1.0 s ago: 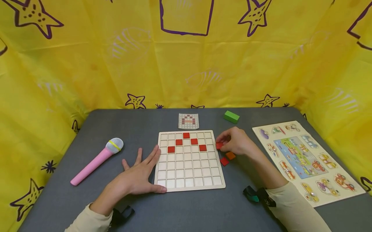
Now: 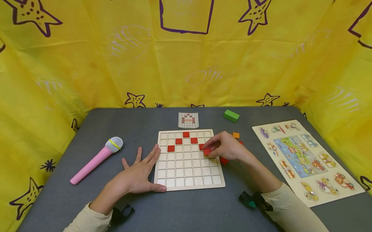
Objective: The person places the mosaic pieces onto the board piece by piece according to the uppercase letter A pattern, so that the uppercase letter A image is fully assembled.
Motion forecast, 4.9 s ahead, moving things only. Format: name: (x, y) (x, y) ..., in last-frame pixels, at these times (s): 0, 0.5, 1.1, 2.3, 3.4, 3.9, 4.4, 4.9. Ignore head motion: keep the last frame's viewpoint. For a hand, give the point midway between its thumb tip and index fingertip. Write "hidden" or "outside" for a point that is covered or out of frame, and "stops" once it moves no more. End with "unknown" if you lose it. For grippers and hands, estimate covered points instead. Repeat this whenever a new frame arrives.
right hand: (205, 154) (204, 156) (204, 156) (207, 152) (230, 141) stops

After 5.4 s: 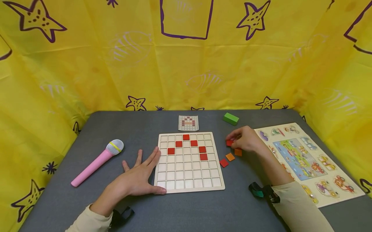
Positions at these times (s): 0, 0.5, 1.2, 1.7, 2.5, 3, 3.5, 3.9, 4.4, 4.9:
red square mosaic tile: (230, 143) (224, 142) (205, 148) (190, 152) (174, 157) (171, 158) stops
right hand: (228, 144) (222, 143) (203, 150) (187, 154) (173, 160) (170, 160) (169, 161) (171, 160) (177, 154) (197, 147)

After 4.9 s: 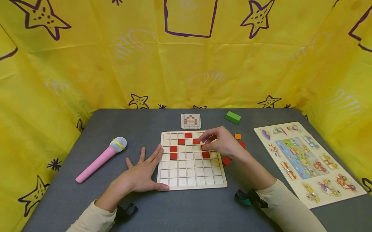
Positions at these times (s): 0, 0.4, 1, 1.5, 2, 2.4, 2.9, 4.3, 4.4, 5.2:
red square mosaic tile: (242, 145) (242, 145) (242, 145) (241, 145) (241, 144) (241, 144) (240, 144) (220, 151) (217, 152) (208, 161)
right hand: (199, 146) (222, 141) (237, 140) (239, 144) (241, 146) (240, 147) (240, 146) (217, 152) (214, 154) (208, 163)

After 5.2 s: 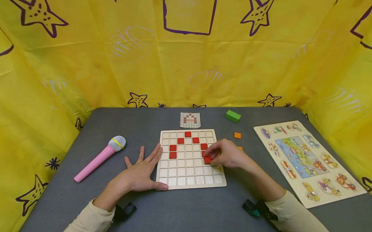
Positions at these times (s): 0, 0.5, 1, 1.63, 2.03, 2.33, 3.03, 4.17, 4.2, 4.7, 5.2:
red square mosaic tile: (226, 160) (226, 160) (226, 160) (226, 160) (226, 160) (225, 160) (226, 159) (225, 159) (225, 159) (216, 155) (204, 153)
right hand: (207, 162) (206, 164) (206, 163) (214, 156) (221, 157) (223, 159) (224, 161) (224, 160) (224, 160) (214, 157) (200, 154)

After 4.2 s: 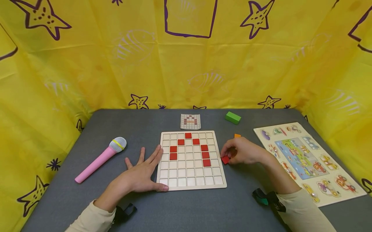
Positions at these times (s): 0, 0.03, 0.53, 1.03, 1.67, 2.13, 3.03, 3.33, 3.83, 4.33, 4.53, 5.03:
red square mosaic tile: (226, 160) (225, 160) (217, 156) (205, 154) (185, 156) (176, 159) (173, 164) stops
right hand: (224, 161) (224, 161) (215, 158) (201, 155) (182, 159) (174, 162) (170, 167) (170, 167) (170, 167) (173, 160) (177, 154) (196, 146)

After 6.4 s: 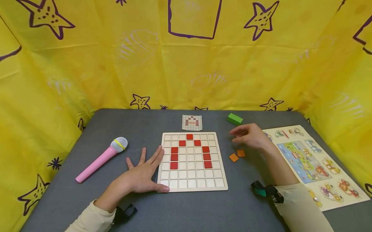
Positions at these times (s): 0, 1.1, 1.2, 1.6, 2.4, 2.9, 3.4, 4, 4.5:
orange square mosaic tile: hidden (239, 139) (239, 139) (239, 139) (238, 138) (233, 137) (221, 136) (208, 137) (196, 139)
right hand: (231, 138) (237, 140) (237, 140) (238, 140) (238, 139) (233, 138) (221, 137) (207, 139) (194, 141)

